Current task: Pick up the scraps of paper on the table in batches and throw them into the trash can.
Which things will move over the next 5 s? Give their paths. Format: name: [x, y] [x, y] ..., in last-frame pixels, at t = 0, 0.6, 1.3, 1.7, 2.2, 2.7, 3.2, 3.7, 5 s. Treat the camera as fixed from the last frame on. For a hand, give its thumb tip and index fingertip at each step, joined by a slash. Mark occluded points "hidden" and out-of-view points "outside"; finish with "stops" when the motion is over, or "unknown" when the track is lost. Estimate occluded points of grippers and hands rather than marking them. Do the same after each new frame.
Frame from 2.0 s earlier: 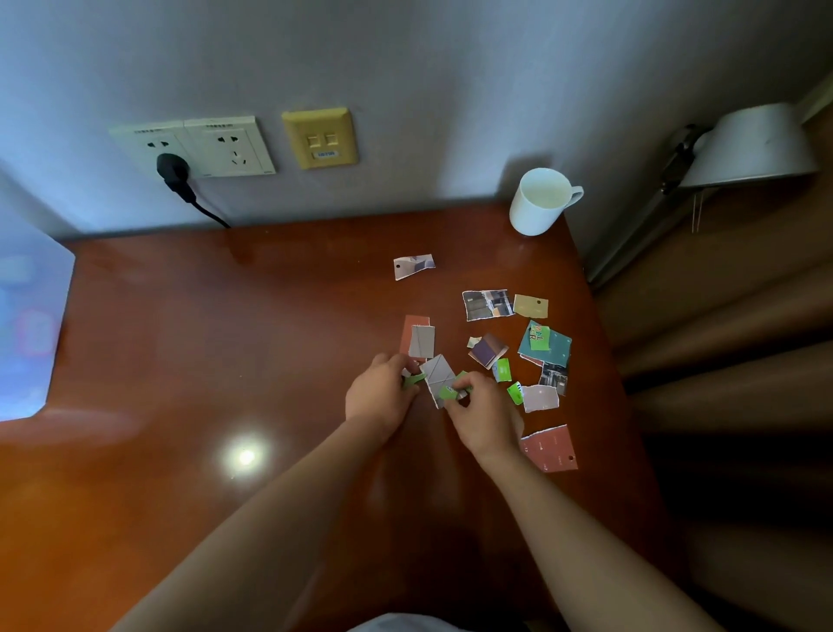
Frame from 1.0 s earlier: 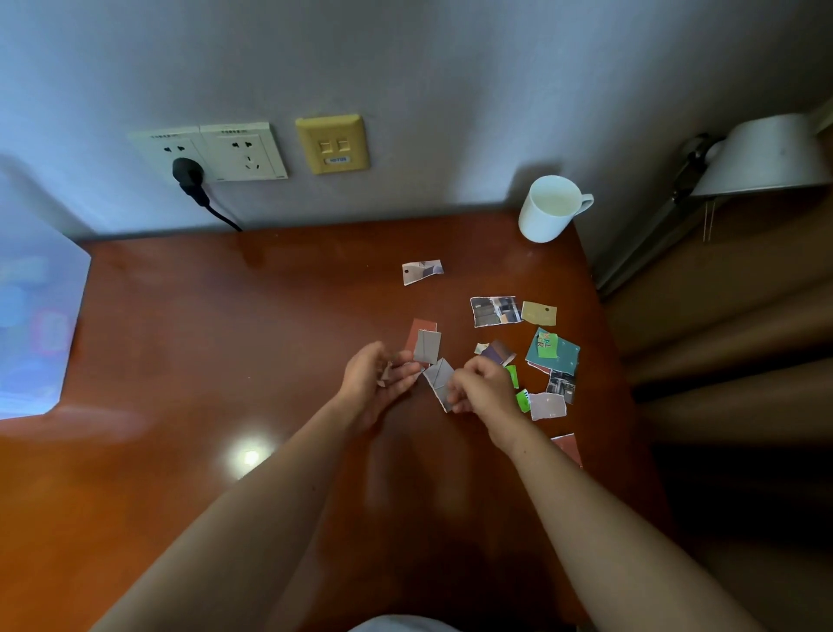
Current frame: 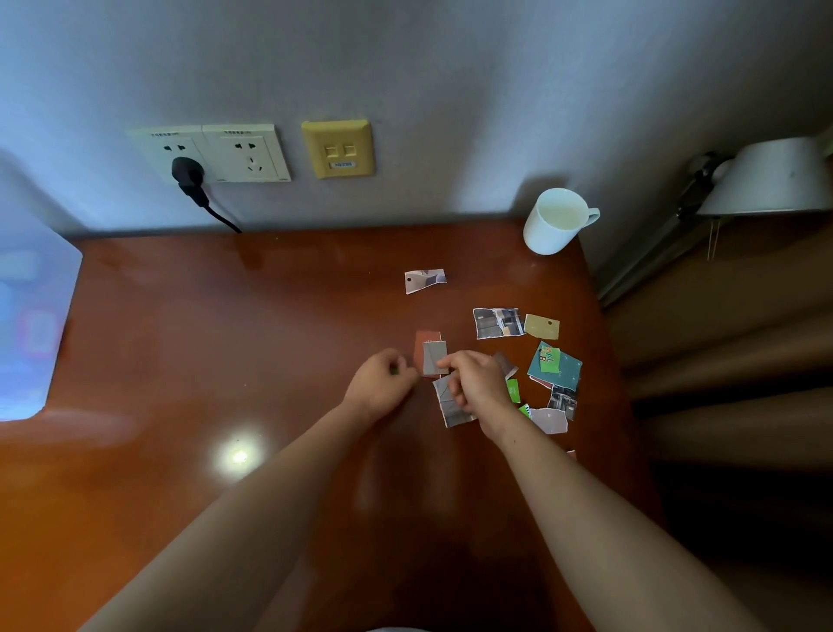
large gray paper scrap: [452, 403] [452, 403] [452, 403] [452, 403] [452, 403] [453, 396] [455, 401] [470, 324] hidden
small gray paper scrap: [435, 357] [434, 350] [431, 347] [454, 327] [466, 347] hidden hidden hidden hidden
narrow red paper scrap: [424, 347] [424, 347] [424, 347] [425, 353] [428, 349] [404, 335] [406, 343] [400, 295] [447, 309]
lilac printed scrap with hole: [424, 280] [424, 280] [424, 280] [424, 280] [424, 280] [424, 280] [424, 280] [424, 280] [458, 312]
left hand: [408, 375]/[401, 377] [393, 343]/[398, 348] [411, 357]/[416, 324] [418, 354]/[418, 320] [430, 360]/[414, 338] [415, 346]/[423, 353] [421, 351]/[422, 365] [420, 302]/[419, 308] [463, 325]/[469, 318]
right hand: [453, 363]/[438, 365] [421, 361]/[447, 339] [416, 358]/[434, 346] [442, 341]/[449, 346] [455, 337]/[457, 325] [445, 410]/[434, 370] [455, 403]/[447, 377] [463, 316]/[460, 308] [490, 334]/[490, 303]

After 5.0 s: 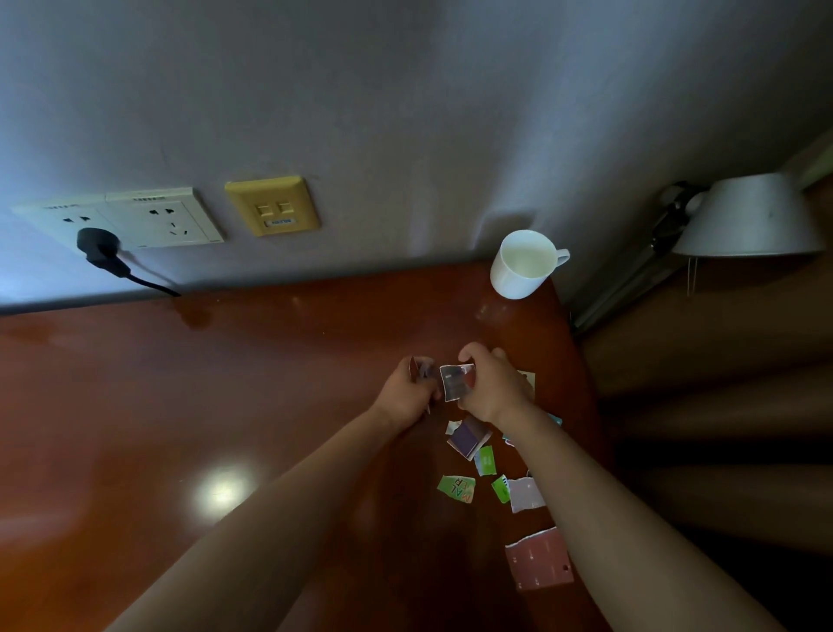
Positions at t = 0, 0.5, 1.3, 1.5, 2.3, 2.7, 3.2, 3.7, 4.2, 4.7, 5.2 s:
lilac printed scrap with hole: [424, 373] [423, 376] [269, 500] [109, 588] outside outside hidden hidden hidden hidden hidden
large photo-printed scrap: [457, 382] [453, 386] [341, 524] [185, 611] outside outside outside hidden hidden hidden hidden
left hand: [430, 388]/[436, 379] [428, 382]/[435, 375] [237, 457]/[301, 458] [37, 560]/[159, 521] outside outside outside outside outside outside outside
right hand: [461, 395]/[459, 359] [455, 388]/[469, 392] [328, 493]/[304, 458] [161, 557]/[125, 560] outside outside outside outside outside outside outside

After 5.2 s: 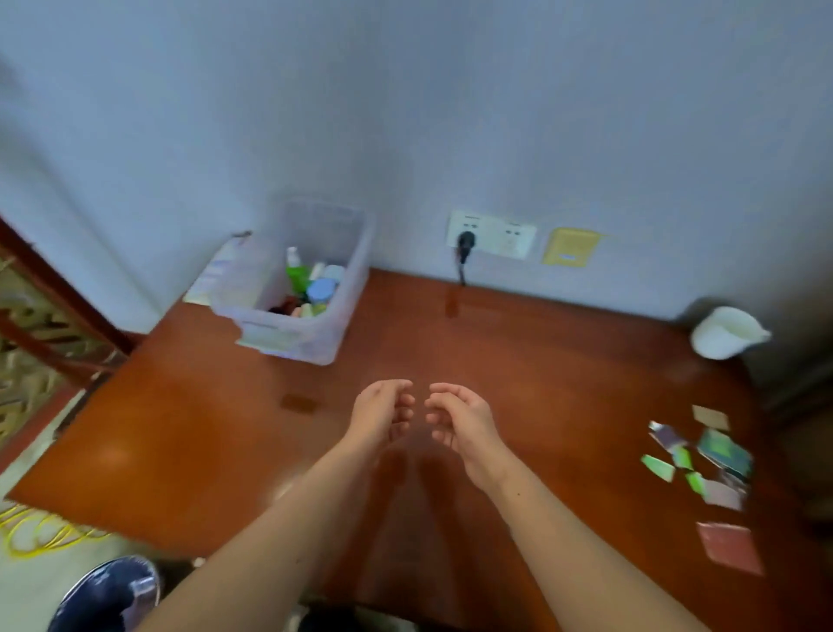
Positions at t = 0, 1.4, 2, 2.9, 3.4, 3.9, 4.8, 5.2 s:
small bright green scrap: [695, 482] [695, 482] [695, 482] [695, 482] [697, 486] [671, 437] [648, 438] hidden
large red paper scrap: [730, 547] [759, 539] [757, 541] [802, 496] hidden hidden hidden hidden
left hand: [405, 388]/[413, 386] [711, 538]/[702, 520] [706, 534]/[718, 532] [706, 481]/[704, 462] [705, 482]/[693, 474] [678, 440]/[681, 436] [665, 447]/[669, 444] [665, 474]/[659, 453]
right hand: [433, 402]/[428, 391] [720, 553]/[733, 514] [709, 555]/[726, 521] [753, 495]/[763, 489] [712, 500]/[719, 478] [710, 487]/[733, 501] [682, 459]/[686, 445] [678, 463]/[679, 445]

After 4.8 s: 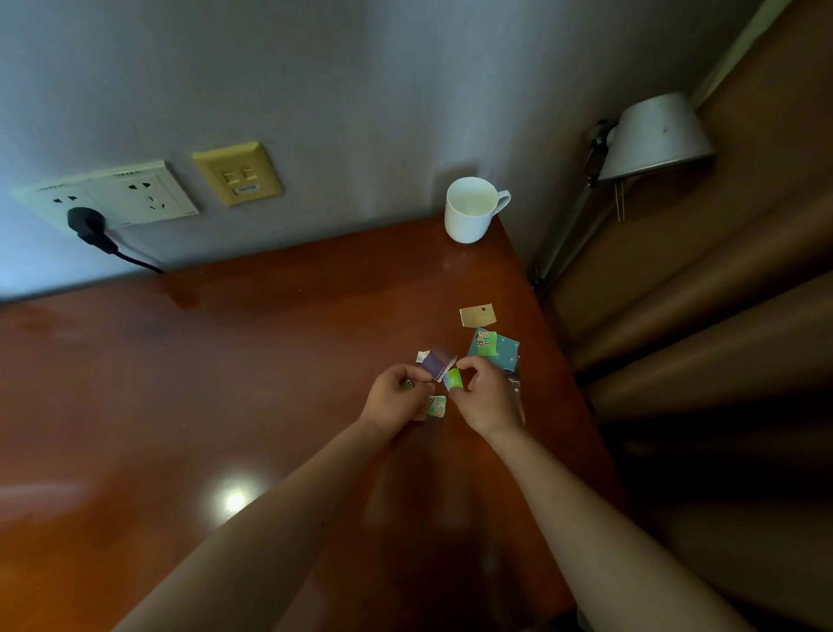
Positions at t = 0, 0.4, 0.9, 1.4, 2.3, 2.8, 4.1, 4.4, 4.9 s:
tapered green printed scrap: [435, 407] [432, 406] hidden hidden hidden hidden [451, 373] hidden hidden
purple paper scrap: [437, 364] [437, 364] [437, 364] [436, 361] [437, 372] [469, 364] hidden hidden hidden
bright green paper scrap: [453, 379] [454, 381] [468, 386] hidden hidden [474, 382] hidden hidden hidden
left hand: [427, 384]/[428, 381] [437, 411]/[431, 387] [417, 382]/[409, 382] [415, 360]/[413, 350] [423, 360]/[424, 343] [428, 366]/[427, 352] [457, 359]/[473, 353] [487, 355]/[484, 336] [490, 366]/[487, 332]
right hand: [451, 384]/[454, 365] [453, 388]/[450, 366] [460, 381]/[463, 372] [430, 367]/[450, 342] [435, 364]/[441, 355] [470, 365]/[458, 367] [509, 377]/[515, 366] [488, 385]/[525, 374] [496, 387]/[520, 368]

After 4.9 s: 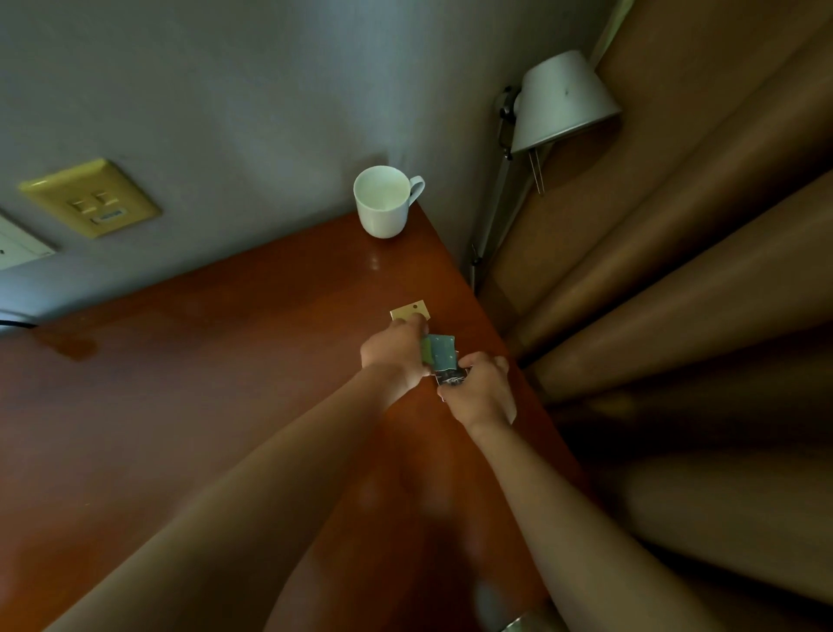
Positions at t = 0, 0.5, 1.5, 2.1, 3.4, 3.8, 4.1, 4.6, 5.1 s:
tan paper scrap with hole: [410, 311] [410, 311] [410, 311] [410, 311] [411, 324] [410, 327] [409, 325] [406, 324] [353, 372]
teal paper scrap: [440, 352] [431, 352] [383, 324] [373, 332] [395, 306] [390, 308] [389, 307] [384, 309] [317, 375]
square green printed scrap: [427, 352] [417, 355] [393, 364] [385, 368] hidden hidden hidden hidden hidden
small dark photo scrap: [450, 377] [447, 371] [437, 369] [452, 369] hidden hidden hidden hidden [435, 450]
large red paper scrap: hidden hidden hidden [427, 359] [425, 358] [423, 358] [421, 358] [416, 366] [409, 396]
left hand: [429, 366]/[422, 329] [429, 365]/[417, 347] [404, 348]/[416, 324] [398, 345]/[402, 339] [400, 327]/[387, 321] [403, 326]/[389, 331] [401, 330]/[389, 329] [395, 331]/[387, 328] [355, 382]/[347, 374]
right hand: [439, 386]/[461, 362] [440, 388]/[459, 368] [442, 390]/[457, 358] [438, 369]/[436, 364] [425, 373]/[437, 342] [426, 370]/[430, 338] [424, 367]/[427, 338] [419, 362]/[424, 347] [386, 392]/[397, 382]

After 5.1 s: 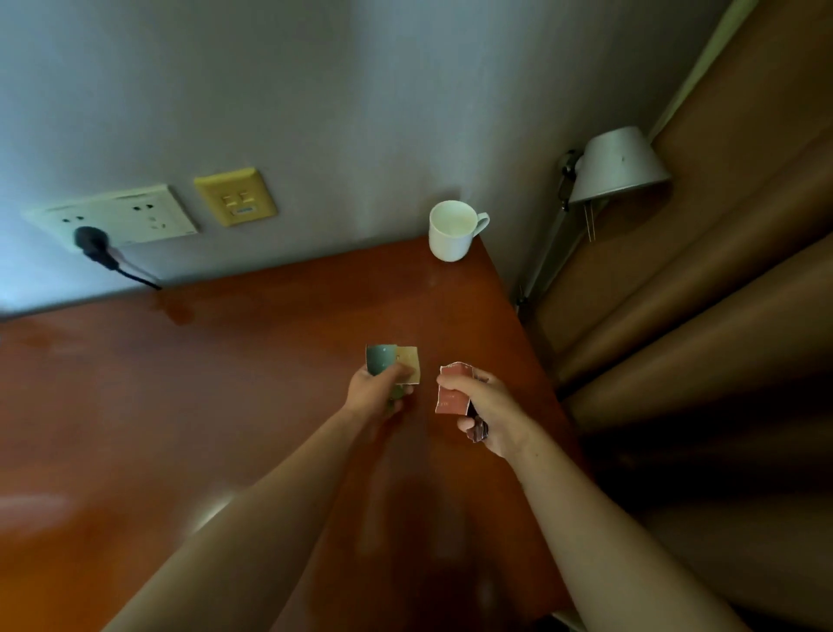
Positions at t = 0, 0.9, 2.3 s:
tan paper scrap with hole: [407, 364] outside outside
teal paper scrap: [380, 358] outside outside
small dark photo scrap: [476, 429] [126, 552] outside
large red paper scrap: [454, 390] [98, 509] outside
left hand: [409, 371]/[402, 365] [4, 547]/outside outside
right hand: [436, 382]/[445, 377] [36, 499]/[23, 507] outside

